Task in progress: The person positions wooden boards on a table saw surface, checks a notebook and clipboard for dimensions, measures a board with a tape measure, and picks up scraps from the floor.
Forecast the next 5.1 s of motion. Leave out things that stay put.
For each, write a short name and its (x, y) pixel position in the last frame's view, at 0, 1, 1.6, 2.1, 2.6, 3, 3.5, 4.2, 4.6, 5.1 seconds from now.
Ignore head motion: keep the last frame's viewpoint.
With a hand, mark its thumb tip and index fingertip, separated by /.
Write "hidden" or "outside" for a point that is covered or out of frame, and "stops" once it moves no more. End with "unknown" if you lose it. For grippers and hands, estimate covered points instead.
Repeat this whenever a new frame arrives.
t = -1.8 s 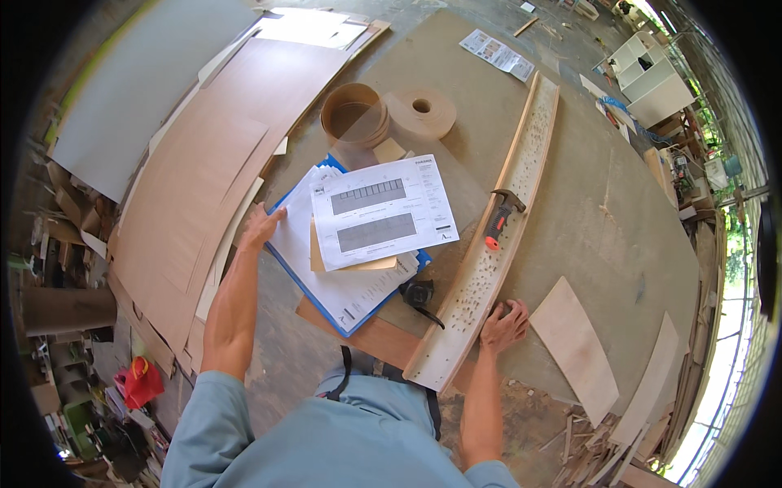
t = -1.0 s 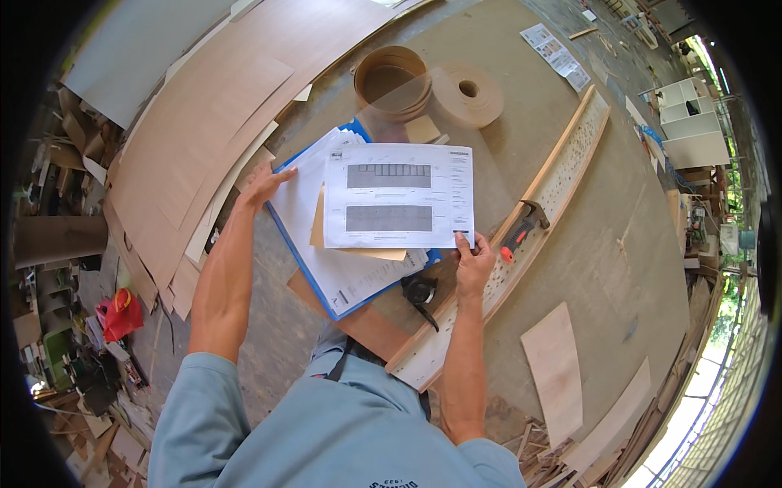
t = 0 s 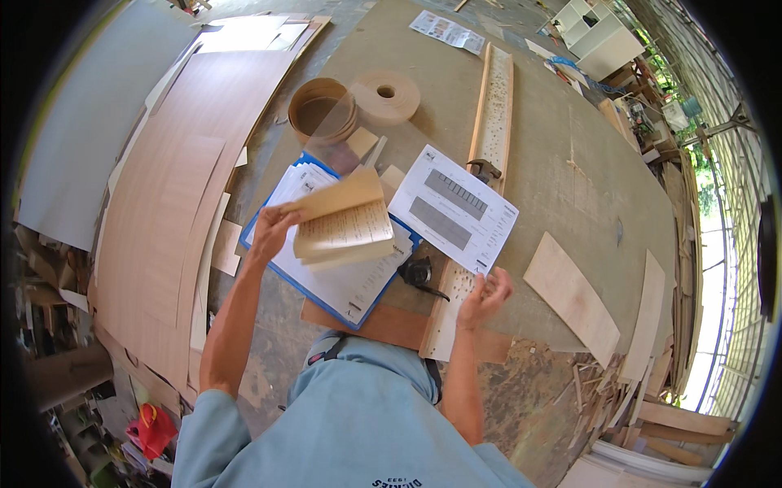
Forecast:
left hand: (302, 215)/(307, 210) (309, 250)/(311, 223) (312, 231)/(315, 224) (311, 217)/(312, 218) stops
right hand: (483, 275)/(497, 270) (382, 195)/(388, 190) (384, 175)/(380, 179) (406, 223)/(411, 212) (411, 287)/(423, 259) (407, 287)/(428, 262) (408, 286)/(428, 263) unknown

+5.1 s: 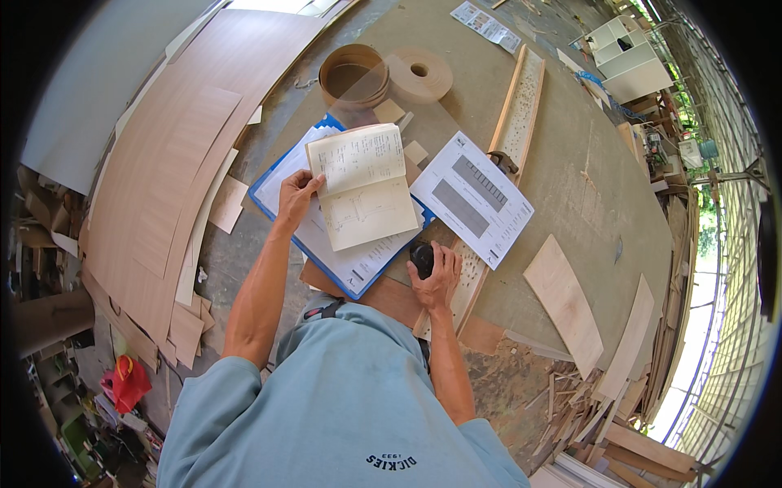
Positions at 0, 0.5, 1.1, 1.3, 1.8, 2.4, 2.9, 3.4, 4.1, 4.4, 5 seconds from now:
tan-covered notebook: (363, 187) (362, 186) (362, 186) (361, 187) (361, 186) (358, 186) (345, 186) (383, 224) stops
black and yellow tape measure: (422, 257) hidden hidden hidden (422, 258) (442, 257) (478, 334) (495, 394) (527, 431) (535, 419) (571, 401)
left hand: (322, 176)/(322, 180) (323, 176)/(322, 179) (322, 176)/(323, 180) (321, 176)/(322, 180) (321, 176)/(322, 179) (319, 177)/(318, 179) (298, 191)/(299, 172) (359, 175)/(348, 157) (529, 370)/(530, 367) (537, 409)/(537, 406) (580, 389)/(577, 385)

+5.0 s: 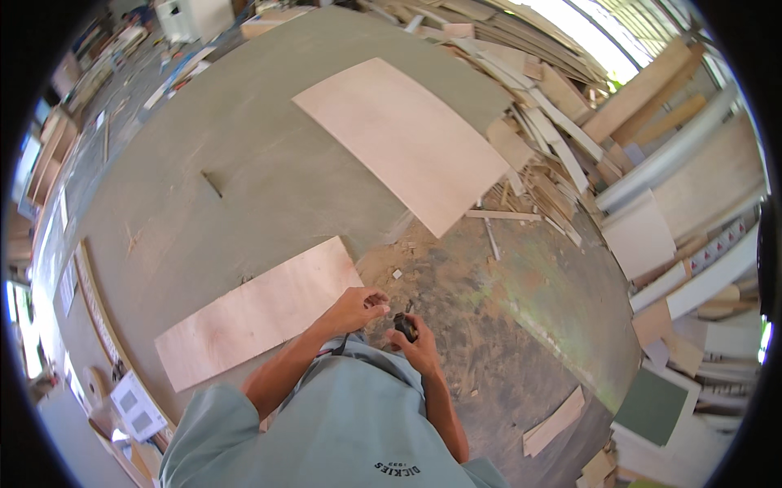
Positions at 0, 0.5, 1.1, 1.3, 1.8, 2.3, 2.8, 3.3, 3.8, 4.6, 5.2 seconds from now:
black and yellow tape measure: (404, 327) (418, 277) (404, 262) (372, 289) (330, 355) (324, 296) (331, 280) (331, 283) (333, 296) (458, 245) (478, 269)
narrow plywood board: (257, 315) (260, 318) (261, 339) (264, 359) (260, 365) (265, 360) (265, 359) (265, 360) (260, 366) (276, 253) (362, 173)
left hand: (386, 310)/(385, 302) (308, 322)/(307, 324) (319, 341)/(316, 341) (323, 378)/(313, 382) (337, 365)/(329, 369) (339, 395)/(342, 394) (338, 391)/(340, 391) (338, 391)/(339, 391) (328, 409)/(324, 389) (342, 303)/(336, 315) (386, 219)/(367, 232)
right hand: (392, 333)/(400, 321) (410, 281)/(410, 275) (406, 275)/(395, 260) (381, 303)/(363, 290) (345, 363)/(324, 357) (336, 304)/(315, 298) (342, 286)/(321, 279) (343, 287)/(322, 286) (345, 302)/(328, 297) (453, 237)/(445, 231) (476, 255)/(471, 256)

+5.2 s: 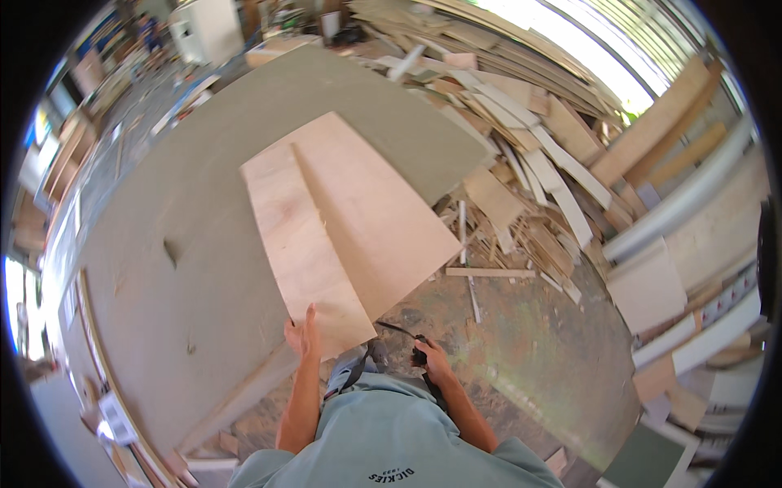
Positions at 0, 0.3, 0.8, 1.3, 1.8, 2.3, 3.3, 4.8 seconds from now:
black and yellow tape measure: (419, 354) (424, 350) (436, 344) (505, 321) (519, 317) (537, 320) (558, 267) (574, 269)
narrow plywood board: (299, 250) (311, 237) (319, 235) (348, 203) (358, 169) (358, 149) (367, 137) (390, 127)
left hand: (312, 305)/(300, 313) (338, 313)/(308, 307) (353, 321)/(323, 308) (381, 263)/(350, 257) (387, 216)/(362, 210) (382, 195)/(365, 189) (387, 182)/(364, 189) (495, 238)/(492, 241)
right hand: (417, 341)/(415, 338) (426, 336)/(423, 337) (442, 330)/(441, 332) (509, 309)/(505, 313) (523, 305)/(517, 309) (540, 309)/(535, 313) (558, 256)/(555, 262) (572, 263)/(574, 274)

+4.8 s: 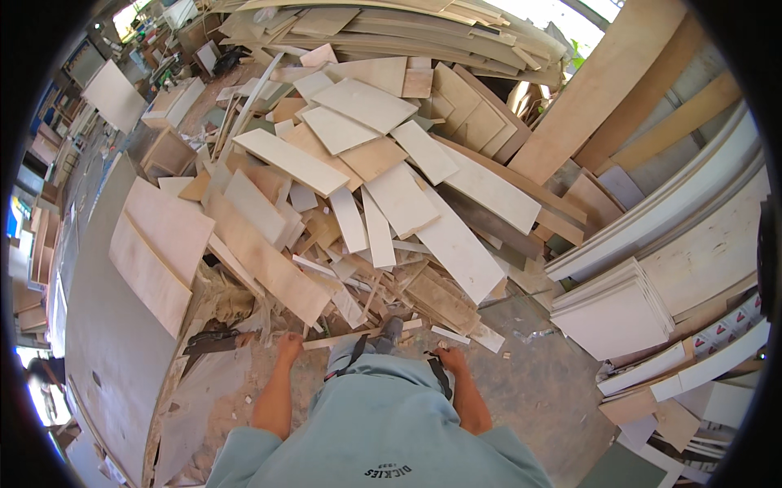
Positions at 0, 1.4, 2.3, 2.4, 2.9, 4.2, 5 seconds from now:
black and yellow tape measure: (440, 356) (507, 345) (322, 307) (314, 307) (330, 240) hidden hidden
left hand: (302, 338)/(302, 340) (450, 329)/(447, 334) (315, 290)/(320, 293) (308, 291)/(313, 295) (334, 233)/(331, 238) (343, 274)/(342, 277) (353, 311)/(354, 317)
right hand: (434, 350)/(441, 361) (498, 347)/(505, 343) (474, 195)/(473, 193) (475, 187)/(474, 186) (435, 141)/(433, 145) (396, 100)/(404, 101) (419, 91)/(423, 92)

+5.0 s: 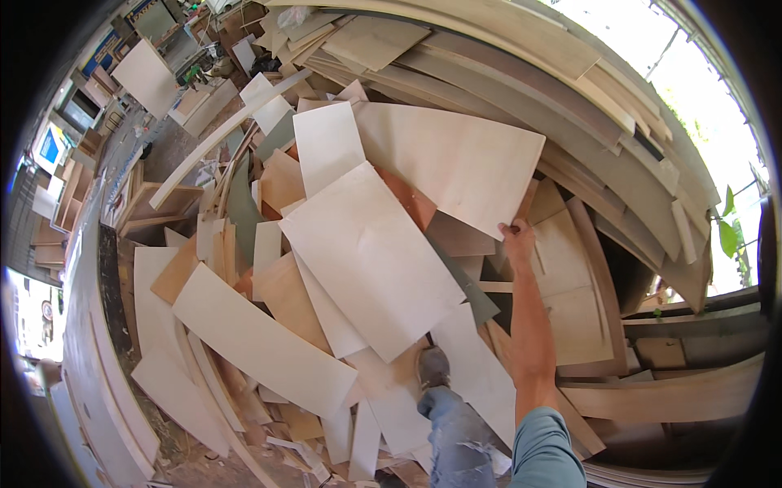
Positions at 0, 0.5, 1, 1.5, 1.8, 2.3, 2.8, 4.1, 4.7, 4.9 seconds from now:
long wide plywood panel: (434, 156) (559, 199) outside outside outside outside outside hidden outside outside
right hand: (500, 228)/(505, 231) (664, 312)/(661, 314) outside outside outside outside outside outside outside outside

